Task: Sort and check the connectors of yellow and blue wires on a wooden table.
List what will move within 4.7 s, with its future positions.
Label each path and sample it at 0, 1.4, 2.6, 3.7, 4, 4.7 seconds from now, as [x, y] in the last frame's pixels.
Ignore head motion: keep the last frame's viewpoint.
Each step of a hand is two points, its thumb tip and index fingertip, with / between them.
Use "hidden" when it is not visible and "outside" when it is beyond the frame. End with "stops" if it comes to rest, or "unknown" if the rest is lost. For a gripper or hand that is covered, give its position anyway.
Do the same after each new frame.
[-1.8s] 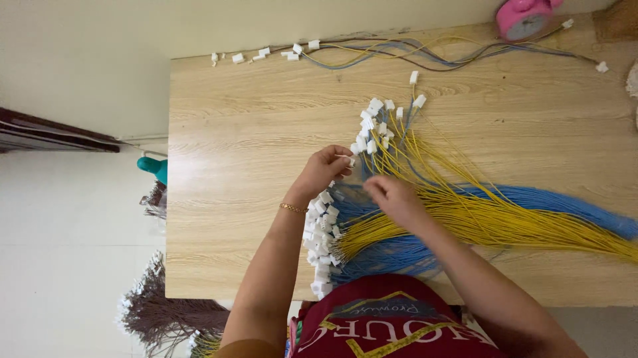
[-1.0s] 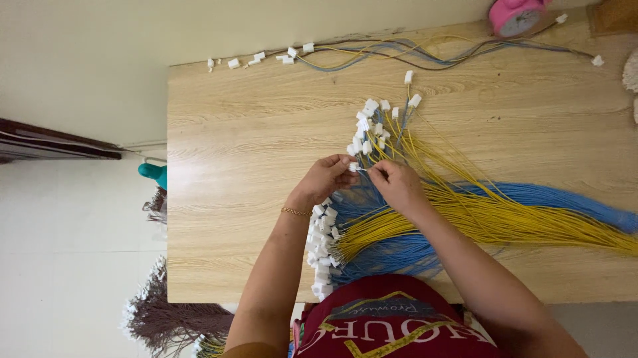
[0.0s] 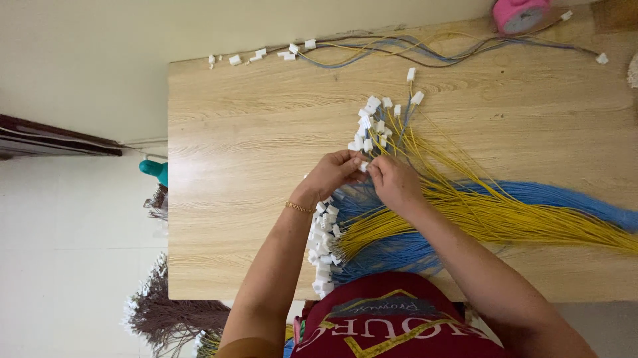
white connector on blue wire: hidden [337, 160] [361, 156] hidden hidden hidden
white connector on blue wire: hidden hidden hidden [338, 170] [348, 168] [351, 170]
left hand: [358, 158]/[365, 160] [336, 160]/[339, 156] [354, 156]/[357, 145] [335, 166]/[337, 165] [345, 161]/[350, 163] [346, 162]/[353, 164]
right hand: [368, 167]/[375, 170] [369, 167]/[372, 164] [366, 164]/[372, 164] [352, 202]/[356, 205] [362, 176]/[365, 173] [365, 174]/[369, 175]

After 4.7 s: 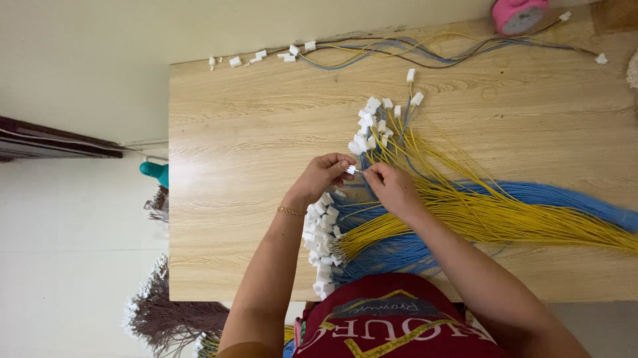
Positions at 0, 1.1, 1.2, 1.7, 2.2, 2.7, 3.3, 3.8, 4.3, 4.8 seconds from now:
white connector on blue wire: [351, 170] [357, 166] [359, 166] [350, 155] [350, 155] [350, 155] hidden hidden hidden hidden
white connector on blue wire: hidden hidden hidden hidden hidden [317, 168] [351, 161] [352, 162] [362, 161] [349, 156]
left hand: [346, 162]/[353, 164] [352, 160]/[359, 160] [355, 158]/[361, 158] [320, 164]/[317, 160] [317, 179]/[316, 177] [319, 164]/[318, 163] [344, 159]/[353, 153] [345, 160]/[353, 155] [355, 159]/[361, 156] [330, 147]/[328, 134]
right hand: [365, 174]/[369, 175] [363, 169]/[370, 168] [364, 167]/[371, 167] [352, 210]/[354, 199] [362, 194]/[366, 191] [366, 177]/[369, 176] [373, 165]/[378, 167] [372, 166]/[380, 170] [371, 167]/[377, 167] [380, 153]/[381, 148]

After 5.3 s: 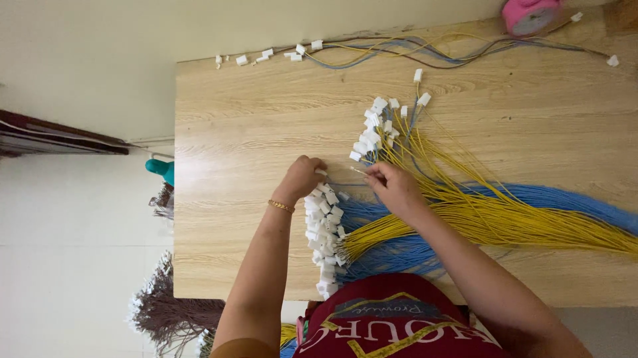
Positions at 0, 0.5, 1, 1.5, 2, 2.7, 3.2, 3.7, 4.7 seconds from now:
white connector on blue wire: [322, 173] [352, 160] [353, 162] [358, 163] [366, 163] [354, 156] [354, 156] [354, 156] hidden
white connector on blue wire: hidden hidden hidden hidden hidden hidden [329, 184] [335, 154] [356, 164]
left hand: [324, 179]/[323, 169] [346, 154]/[353, 155] [346, 158]/[357, 155] [351, 158]/[359, 156] [360, 158]/[368, 158] [330, 180]/[322, 176] [328, 188]/[329, 181] [339, 156]/[340, 149] [348, 156]/[359, 160]
right hand: [366, 179]/[369, 175] [370, 173]/[374, 170] [375, 168]/[381, 169] [375, 169]/[383, 171] [375, 167]/[382, 169] [361, 233]/[365, 228] [361, 209]/[361, 207] [366, 194]/[368, 193] [376, 173]/[379, 172]

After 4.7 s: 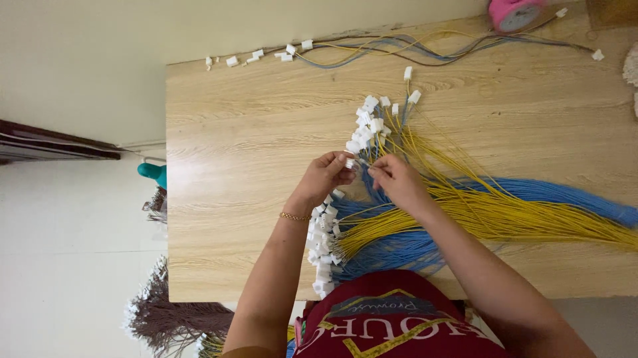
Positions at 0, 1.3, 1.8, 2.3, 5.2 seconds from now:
white connector on blue wire: [350, 163] [363, 167] [359, 154] hidden hidden
bunch of joined yellow and blue wires with white connectors: [380, 142] [380, 142] [380, 142] [389, 135] [413, 122]
left hand: [342, 155]/[353, 159] [359, 158]/[364, 165] [355, 146]/[361, 150] [363, 164]/[356, 149] unknown

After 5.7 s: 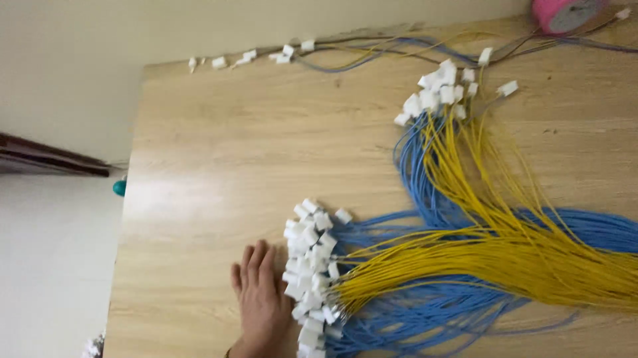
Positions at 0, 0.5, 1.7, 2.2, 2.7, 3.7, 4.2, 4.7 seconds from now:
white connector on blue wire: hidden hidden hidden hidden [335, 190] [377, 168] stops
yellow wire with metal terminal: hidden hidden [413, 207] [415, 194] [391, 186] [403, 173] stops
left hand: [281, 283]/[270, 250] [335, 201]/[337, 181] [375, 208]/[372, 190] [364, 245]/[361, 234] [338, 191]/[335, 188] [374, 172]/[385, 161] [379, 176]/[386, 166] [376, 170]/[389, 168]
right hand: outside/[491, 350] [406, 239]/[403, 230] [424, 217]/[422, 209] [424, 204]/[421, 198] [398, 195]/[398, 191] [411, 179]/[414, 176] [412, 185]/[418, 181] [412, 185]/[417, 182]

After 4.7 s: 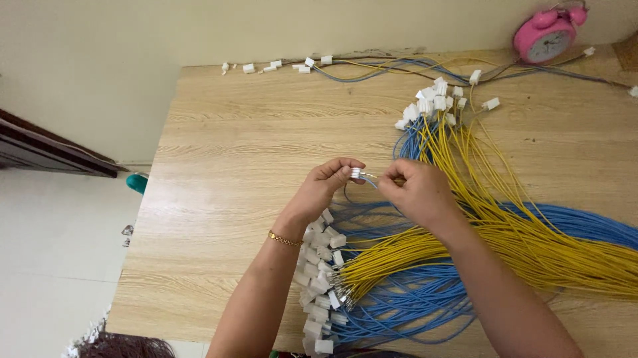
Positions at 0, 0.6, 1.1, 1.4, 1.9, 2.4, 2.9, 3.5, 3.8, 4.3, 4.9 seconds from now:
white connector on blue wire: [356, 173] [357, 174] [364, 179] [368, 176] [386, 137] stops
white connector on blue wire: hidden hidden hidden hidden hidden [326, 183] [340, 175] [345, 175] [350, 179] [350, 178] [359, 183]
yellow wire with metal terminal: [376, 177] [376, 177] [377, 184] [380, 177] [395, 149] stops
yellow wire with metal terminal: hidden hidden hidden hidden hidden [357, 240] [368, 182] [368, 180] [371, 178] [369, 182] [374, 187]
left hand: [351, 169]/[363, 169] [350, 169]/[362, 168] [360, 175]/[367, 174] [363, 174]/[371, 170] [326, 183]/[338, 173] [334, 189]/[329, 178] [336, 176]/[345, 167] [336, 173]/[347, 168] [339, 174]/[352, 170] [340, 173]/[354, 171] [350, 174]/[362, 173]
right hand: [381, 181]/[387, 180] [380, 183]/[386, 183] [376, 183]/[382, 185] [381, 174]/[388, 176] [358, 253]/[360, 246] [360, 245]/[364, 239] [374, 184]/[376, 182] [371, 182]/[375, 180] [373, 183]/[378, 181] [370, 187]/[377, 185] [367, 185]/[374, 185]

